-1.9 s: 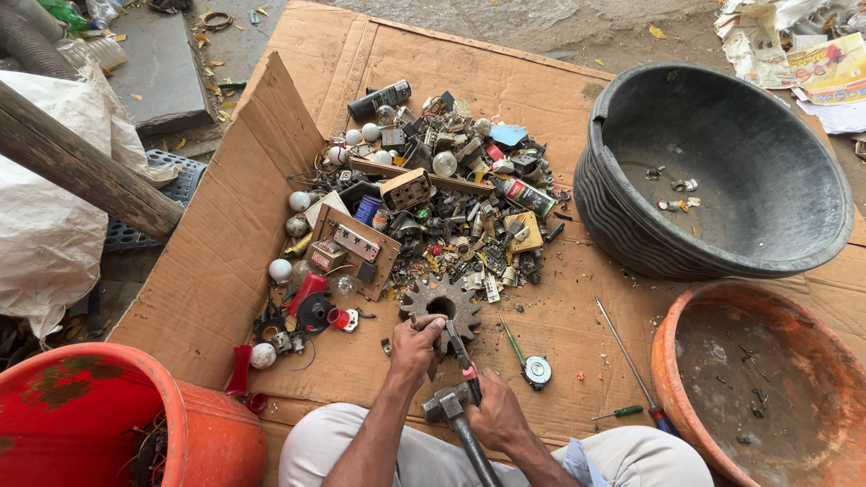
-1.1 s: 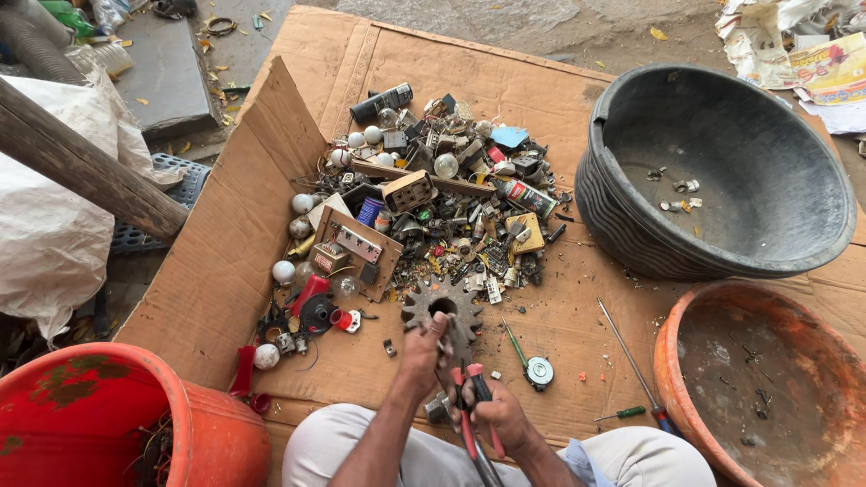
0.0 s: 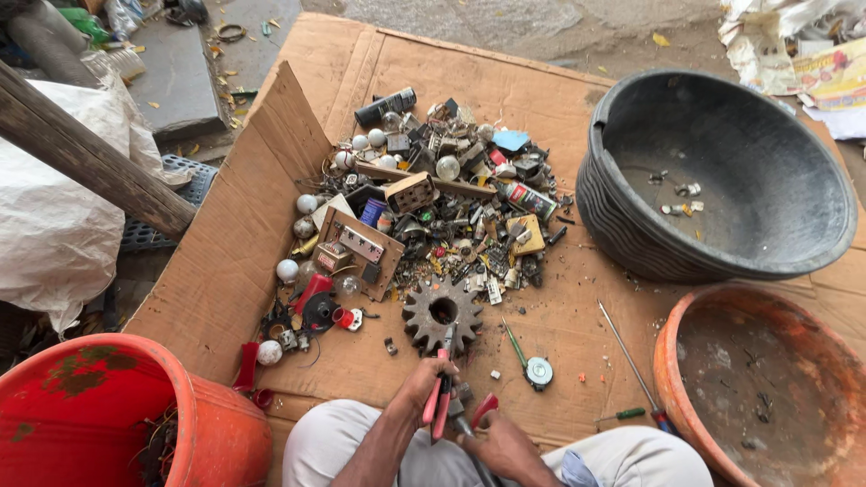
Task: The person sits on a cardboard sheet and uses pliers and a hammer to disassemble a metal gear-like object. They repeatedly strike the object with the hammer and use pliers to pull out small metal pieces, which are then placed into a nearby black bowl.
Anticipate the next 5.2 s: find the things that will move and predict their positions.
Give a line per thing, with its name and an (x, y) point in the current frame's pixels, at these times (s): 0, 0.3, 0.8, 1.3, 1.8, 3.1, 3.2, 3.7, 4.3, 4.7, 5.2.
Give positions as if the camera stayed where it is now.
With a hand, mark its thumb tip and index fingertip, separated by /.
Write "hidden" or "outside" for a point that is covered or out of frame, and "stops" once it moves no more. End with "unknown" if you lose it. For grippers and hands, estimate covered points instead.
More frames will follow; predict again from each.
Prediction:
steel hammer: (465, 429) (478, 442) (468, 342) (470, 337) (473, 334) (487, 379) (478, 415) (491, 430) stops
red-handled pliers: (441, 381) (440, 380) (440, 384) (441, 386) (437, 381) (430, 369) (431, 361) (437, 359) (461, 374) (481, 388) (482, 393)
left hand: (455, 366)/(456, 369) (448, 357)/(450, 364) (450, 359)/(451, 364) (452, 369)/(453, 375) (450, 374)/(449, 379) (432, 362)/(442, 359) (435, 363)/(449, 358) (438, 359)/(457, 353) (455, 380)/(481, 377) (471, 402)/(497, 387) (465, 403)/(495, 387)
right hand: (461, 439)/(478, 424) (461, 431)/(460, 435) (481, 372)/(498, 335) (480, 368)/(493, 336) (486, 363)/(490, 339) (484, 388)/(489, 391) (476, 413)/(478, 417) (454, 332)/(455, 324) (516, 325)/(495, 320) (534, 325)/(521, 315) (549, 322)/(534, 315)

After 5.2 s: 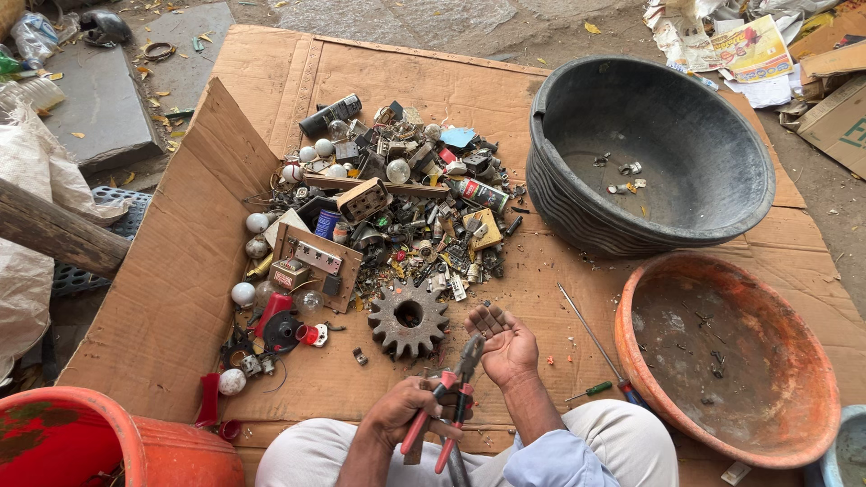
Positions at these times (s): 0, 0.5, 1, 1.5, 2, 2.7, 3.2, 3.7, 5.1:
red-handled pliers: (451, 396) (423, 355) (410, 342) (386, 348) (408, 362) (406, 371) (431, 336) (425, 398) (434, 378)
small white-and-metal component: hidden hidden hidden (453, 347) (444, 346) (379, 329) (363, 324) (383, 328) (400, 322)
left hand: (433, 410)/(463, 388) (412, 368)/(435, 340) (406, 349)/(417, 326) (393, 363)/(388, 367) (414, 359)/(394, 343) (380, 327)/(380, 318) (358, 324)/(367, 312) (376, 323)/(388, 319) (395, 317)/(403, 312)
right hand: (509, 315)/(495, 310) (610, 313)/(588, 303) (420, 373)/(423, 362) (456, 347)/(452, 335) (454, 347)/(450, 336) (443, 362)/(444, 361) (437, 357)/(432, 335) (447, 430)/(424, 394) (449, 411)/(431, 393)

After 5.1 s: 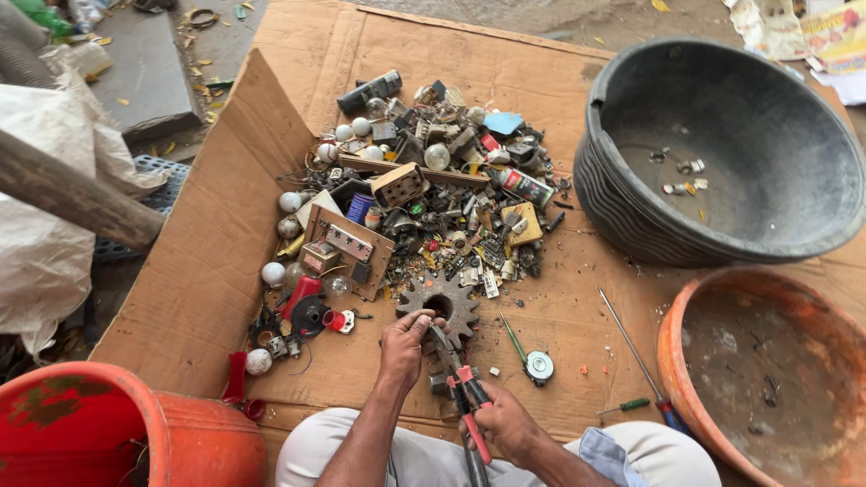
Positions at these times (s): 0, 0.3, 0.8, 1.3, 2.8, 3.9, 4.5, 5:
steel hammer: (467, 440) (467, 440) (467, 440) (467, 440) (458, 343) (451, 348) (463, 347) (462, 367)
red-handled pliers: (463, 386) (467, 384) (464, 377) (493, 370) (509, 377) stops
small white-and-metal component: (430, 322) (431, 323) (431, 331) (403, 319) (423, 332) (363, 330) hidden hidden
left hand: (426, 317)/(434, 312) (422, 314)/(434, 309) (426, 318)/(436, 321) (408, 316)/(414, 314) (421, 335)/(419, 327) (375, 326)/(365, 319) (421, 332)/(412, 325) (419, 336)/(418, 322)
right hand: (475, 421)/(458, 399) (475, 420)/(457, 399) (476, 426)/(467, 416) (508, 399)/(510, 390) (453, 360)/(465, 335) (442, 369)/(454, 347) (454, 367)/(461, 368) (452, 381)/(459, 386)

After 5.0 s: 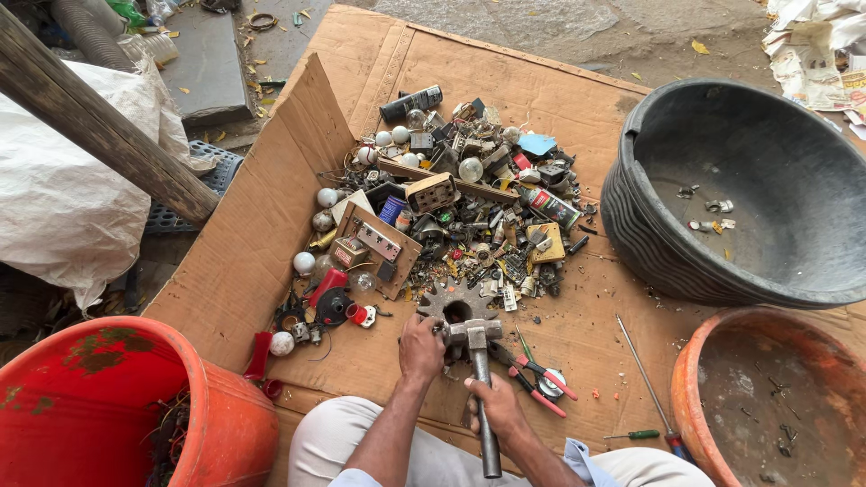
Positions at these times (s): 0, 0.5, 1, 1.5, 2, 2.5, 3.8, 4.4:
steel hammer: (480, 368) (499, 344) (514, 335) (472, 337) (476, 352) (465, 350) (554, 402) (545, 396)
small dark metal component: hidden hidden hidden (412, 343) (412, 343) (412, 343) (412, 343) (400, 305)
left hand: (439, 334)/(439, 320) (396, 313)/(385, 306) (392, 316)/(381, 308) (388, 314)/(378, 307) (383, 318)/(373, 311) (389, 313)/(378, 305) (483, 386)/(479, 379) (415, 313)/(408, 288)
right hand: (468, 381)/(474, 388) (480, 364)/(496, 348) (495, 360)/(501, 348) (469, 366)/(481, 349) (470, 359)/(486, 351) (469, 381)/(486, 372) (547, 396)/(537, 400) (540, 390)/(534, 400)

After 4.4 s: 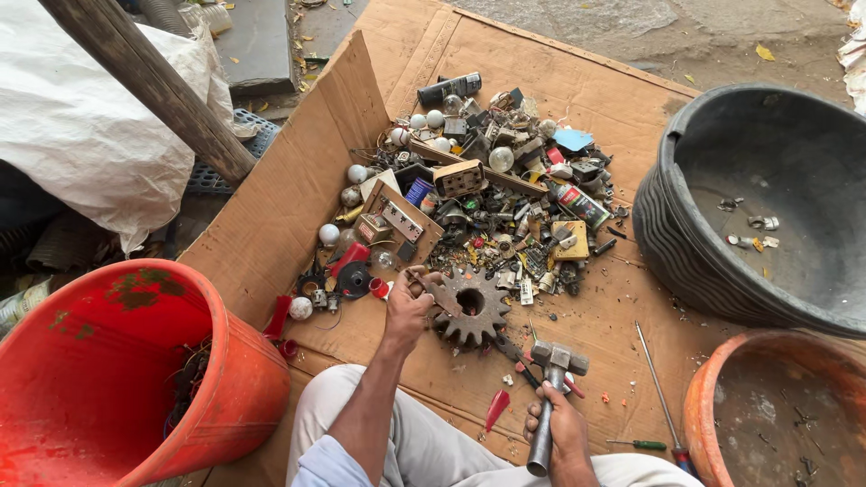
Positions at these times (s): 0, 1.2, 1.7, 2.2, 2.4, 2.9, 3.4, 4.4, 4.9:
steel hammer: (551, 390) (546, 385) (507, 330) (555, 332) (490, 333) (508, 390) (444, 423) (472, 417) (471, 419)
small dark metal component: (417, 285) (444, 301) (462, 299) (462, 298) hidden hidden hidden (470, 304) (469, 304)
left hand: (430, 293)/(426, 269) (452, 302)/(452, 284) (459, 309)/(464, 289) (456, 310)/(461, 289) (449, 310)/(462, 302) (414, 279)/(413, 273) (469, 245)/(470, 243) (461, 313)/(472, 302) (460, 318)/(470, 303)
right hand: (546, 384)/(540, 393) (541, 384)/(534, 392) (499, 367)/(516, 342) (529, 364)/(548, 349) (493, 371)/(505, 358) (490, 421)/(495, 415) (459, 448)/(471, 442) (462, 440)/(474, 445) (461, 443)/(474, 449)

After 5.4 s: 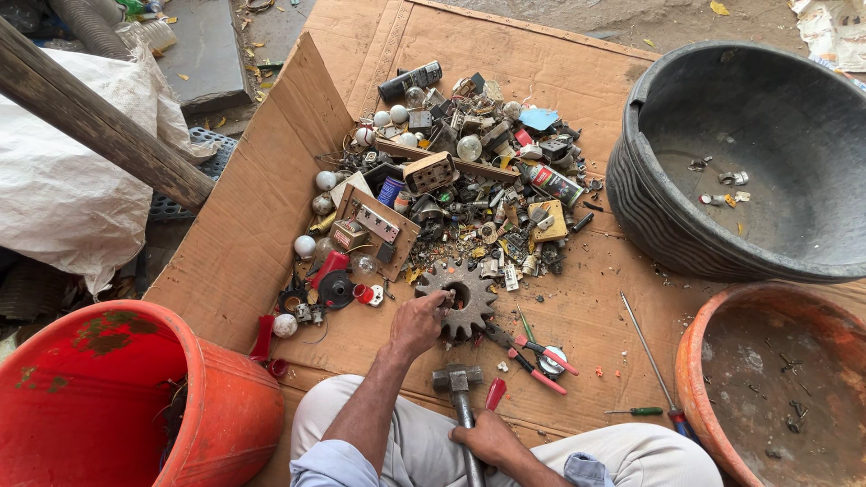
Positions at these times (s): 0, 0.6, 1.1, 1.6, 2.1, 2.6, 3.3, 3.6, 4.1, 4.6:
steel hammer: (463, 409) (464, 406) (519, 348) (527, 319) (534, 330) (509, 354) (472, 425) stops
small dark metal component: (449, 296) (455, 300) (457, 303) (453, 304) (450, 305) (440, 301) (435, 320) (462, 335) hidden hidden
left hand: (442, 310)/(448, 295) (438, 310)/(450, 299) (432, 309)/(452, 301) (431, 312)/(448, 301) (430, 314)/(445, 307) (431, 310)/(440, 300) (434, 306)/(438, 299) (444, 317)/(446, 310) (446, 349)/(435, 335) (468, 335)/(469, 334)
right hand: (456, 434)/(470, 437) (455, 425)/(464, 429) (502, 376)/(517, 347) (507, 352)/(527, 325) (515, 362)/(539, 329) (495, 379)/(506, 370) (471, 368)/(474, 351) (473, 338)/(472, 330) (491, 351)/(488, 344) (485, 346)/(485, 341)

